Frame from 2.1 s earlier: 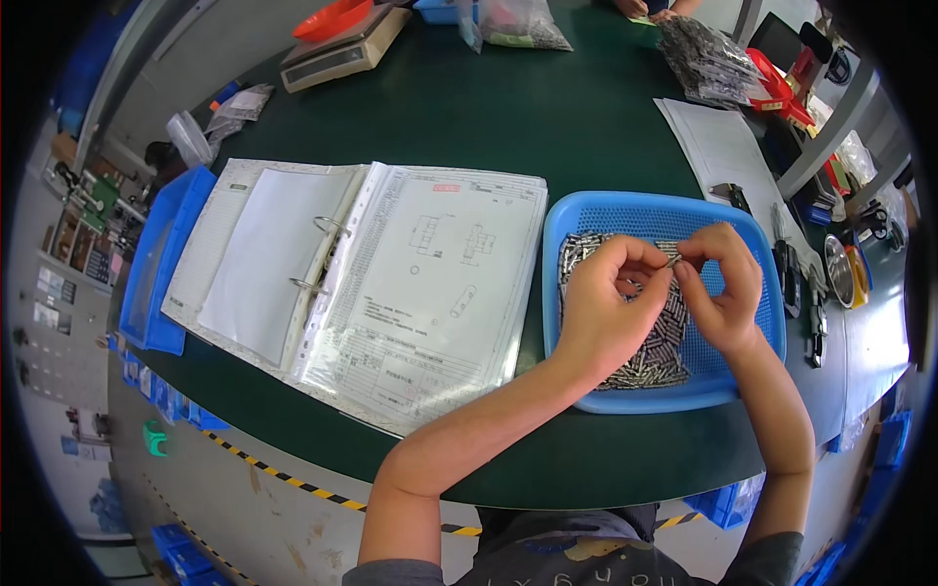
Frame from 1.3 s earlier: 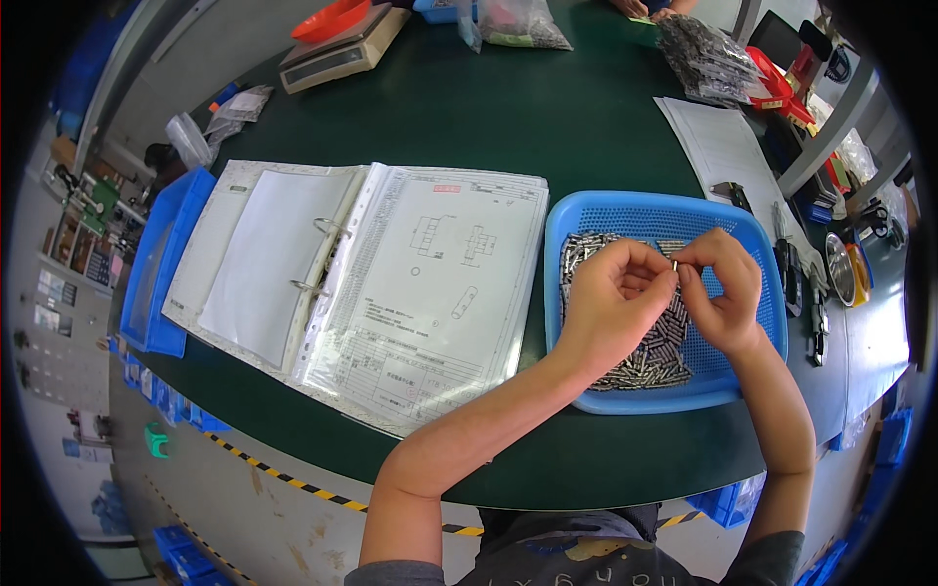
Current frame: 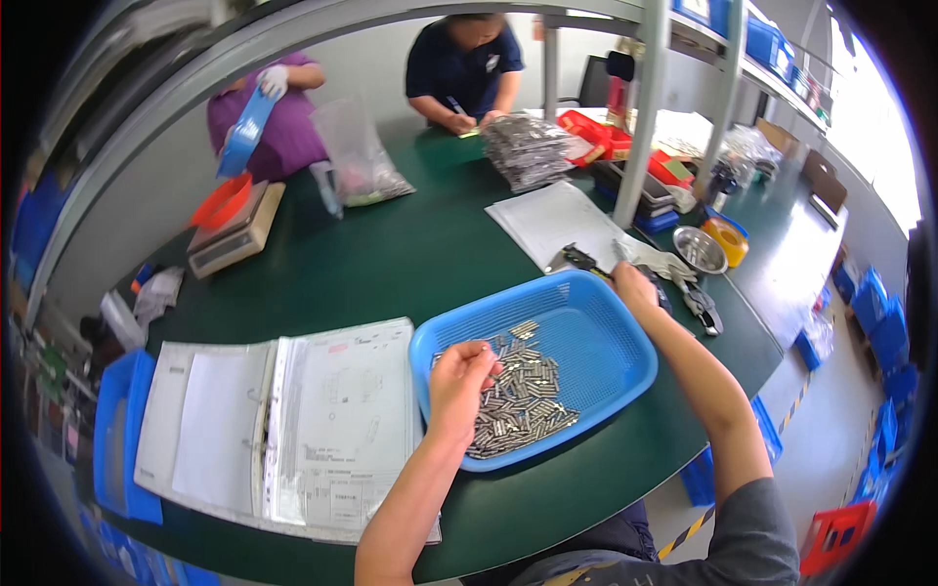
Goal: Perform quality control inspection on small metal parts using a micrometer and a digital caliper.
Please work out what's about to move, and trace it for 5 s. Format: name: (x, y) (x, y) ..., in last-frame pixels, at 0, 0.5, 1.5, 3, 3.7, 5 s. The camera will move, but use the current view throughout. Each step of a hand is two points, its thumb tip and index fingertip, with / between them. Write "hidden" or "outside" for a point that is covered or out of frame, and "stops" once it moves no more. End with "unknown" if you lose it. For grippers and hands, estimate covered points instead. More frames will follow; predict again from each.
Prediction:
digital caliper: (585, 262) (558, 238) (556, 303) (544, 314) (550, 312) (541, 312)
left hand: (491, 352)/(490, 348) (466, 345)/(472, 346) (479, 365)/(472, 352) (494, 373)/(488, 358) (479, 367)/(474, 353) (476, 368)/(470, 355)
right hand: (609, 282)/(618, 279) (567, 271)/(597, 264) (569, 320)/(587, 288) (566, 330)/(586, 304) stops

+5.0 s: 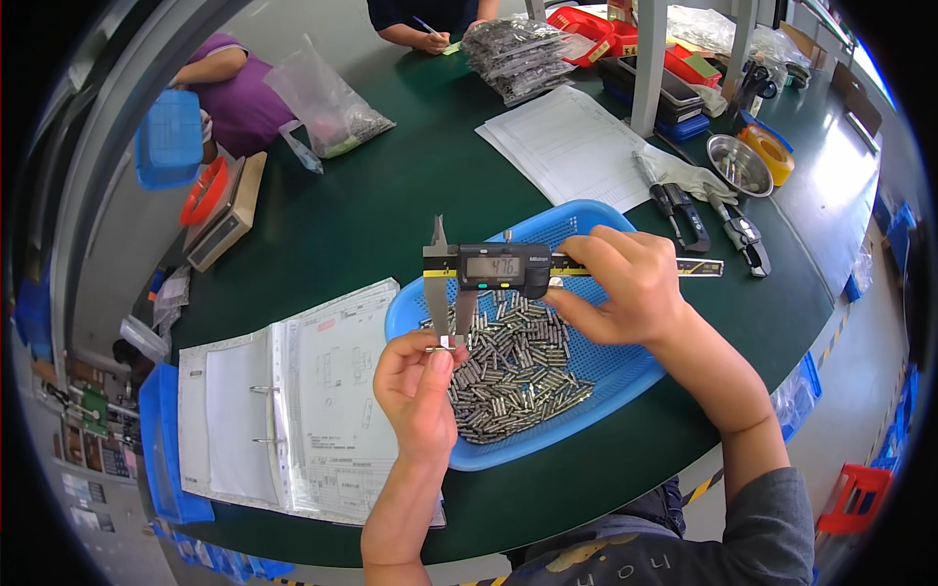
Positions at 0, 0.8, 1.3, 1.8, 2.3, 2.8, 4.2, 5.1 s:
small metal pin: (441, 349) (444, 347) (442, 347) (447, 348) (465, 352) (465, 353) (446, 346) (440, 343)
left hand: (441, 357)/(435, 339) (446, 358)/(438, 331) (447, 362)/(435, 336) (445, 357)/(436, 343) (464, 363)/(449, 351) (465, 365)/(451, 350) (438, 354)/(431, 343) (438, 346)/(432, 336)

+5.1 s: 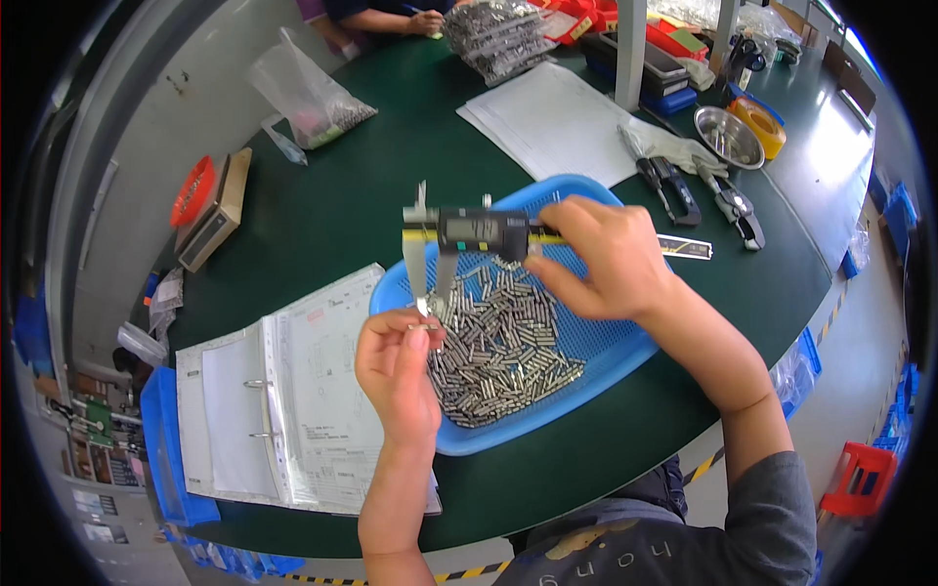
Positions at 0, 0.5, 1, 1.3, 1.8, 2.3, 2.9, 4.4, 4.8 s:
digital caliper: (503, 234) (502, 226) (506, 248) (516, 233) (520, 234) (514, 244) stops
small metal pin: hidden hidden (501, 347) (451, 320) (441, 326) (453, 332) (450, 338) (431, 340) (432, 337)
left hand: (419, 331)/(413, 320) (491, 378)/(487, 364) (503, 355)/(494, 351) (454, 333)/(446, 326) (435, 336)/(433, 320) (450, 345)/(440, 328) (447, 350)/(438, 329) (425, 349)/(420, 331) (424, 347)/(418, 331)
right hand: (535, 264)/(558, 231) (536, 256)/(559, 223) (540, 271)/(539, 218) (542, 262)/(544, 213) (541, 264)/(548, 218) (539, 274)/(545, 228) (536, 277)/(555, 239) stops

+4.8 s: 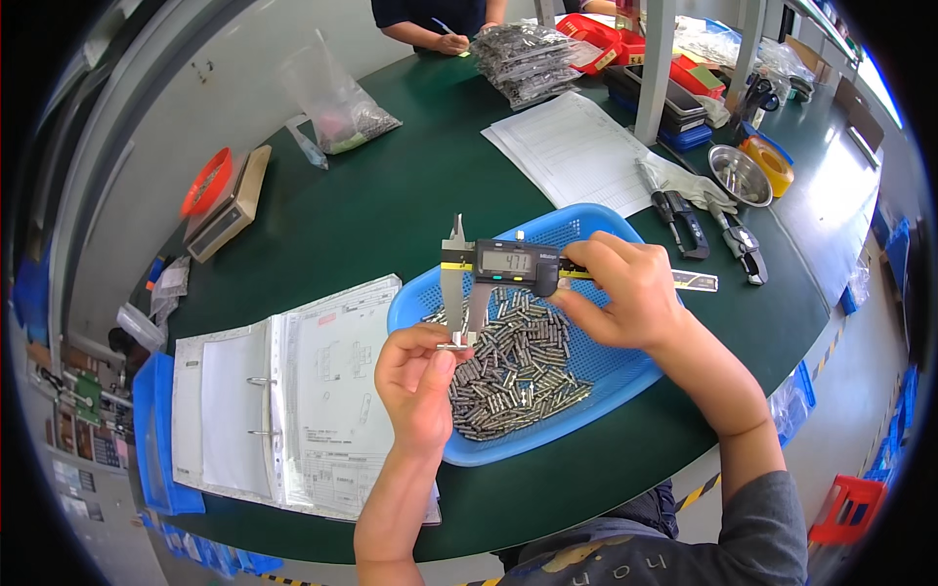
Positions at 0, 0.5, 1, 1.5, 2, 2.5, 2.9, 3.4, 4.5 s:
digital caliper: (535, 267) (538, 265) (537, 267) (535, 271) (537, 263) (536, 265) (533, 269) (541, 244) (563, 238)
right hand: (561, 296)/(574, 261) (558, 297)/(571, 259) (558, 299)/(574, 262) (559, 300)/(577, 264) (558, 295)/(571, 256) (557, 296)/(577, 261) (560, 299)/(577, 263) (565, 276)/(576, 238) (582, 268)/(587, 234)

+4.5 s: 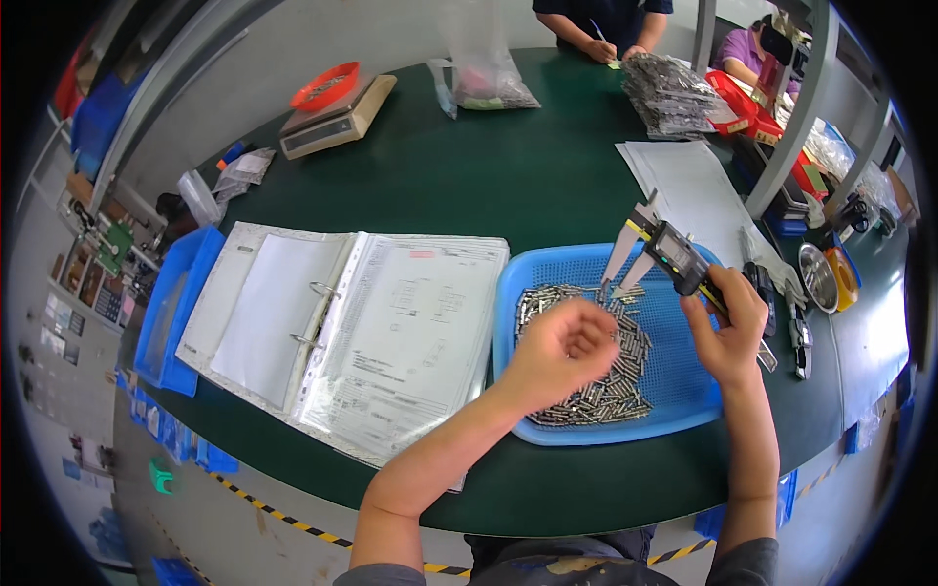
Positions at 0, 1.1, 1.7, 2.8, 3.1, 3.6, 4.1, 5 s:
digital caliper: (683, 265) (657, 282) (656, 282) (656, 281) (650, 282) (652, 282) (649, 282) (648, 290)
small metal pin: hidden (573, 323) (569, 320) (572, 322) (568, 322) (572, 323) (572, 321) (550, 300)
left hand: (615, 358)/(612, 344) (569, 332)/(568, 309) (567, 333)/(563, 312) (570, 333)/(569, 314) (547, 316)/(564, 306) (551, 314)/(567, 313) (544, 310)/(569, 311) (531, 296)/(554, 294)
right hand: (688, 297)/(704, 270) (667, 312)/(692, 291) (667, 312)/(692, 292) (662, 314)/(687, 291) (662, 316)/(687, 294) (662, 316)/(686, 290) (660, 316)/(689, 293) (660, 321)/(688, 297)

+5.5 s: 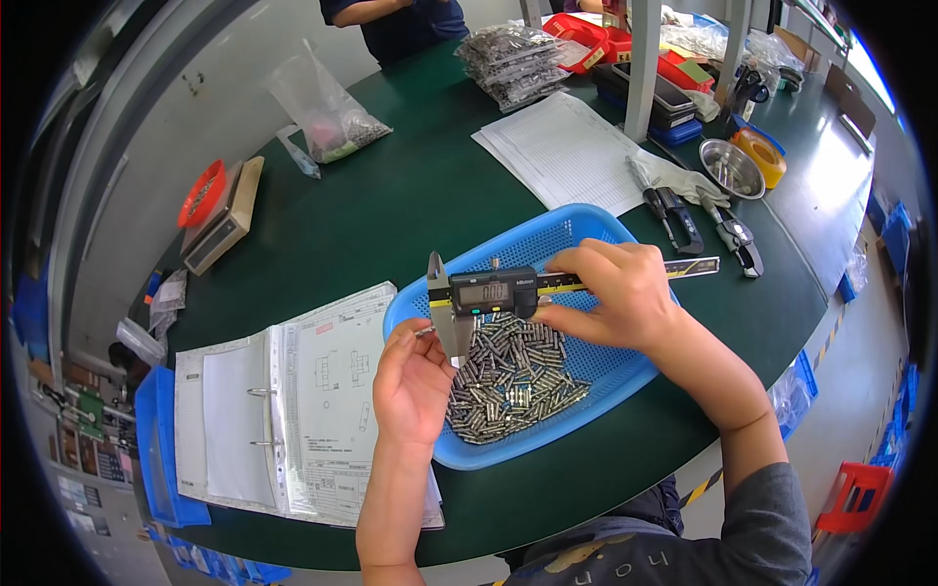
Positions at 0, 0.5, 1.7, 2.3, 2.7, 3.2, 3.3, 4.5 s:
digital caliper: (513, 289) (518, 344) stops
right hand: (544, 314)/(569, 273) (547, 358)/(545, 300) (551, 357)/(538, 299) unknown

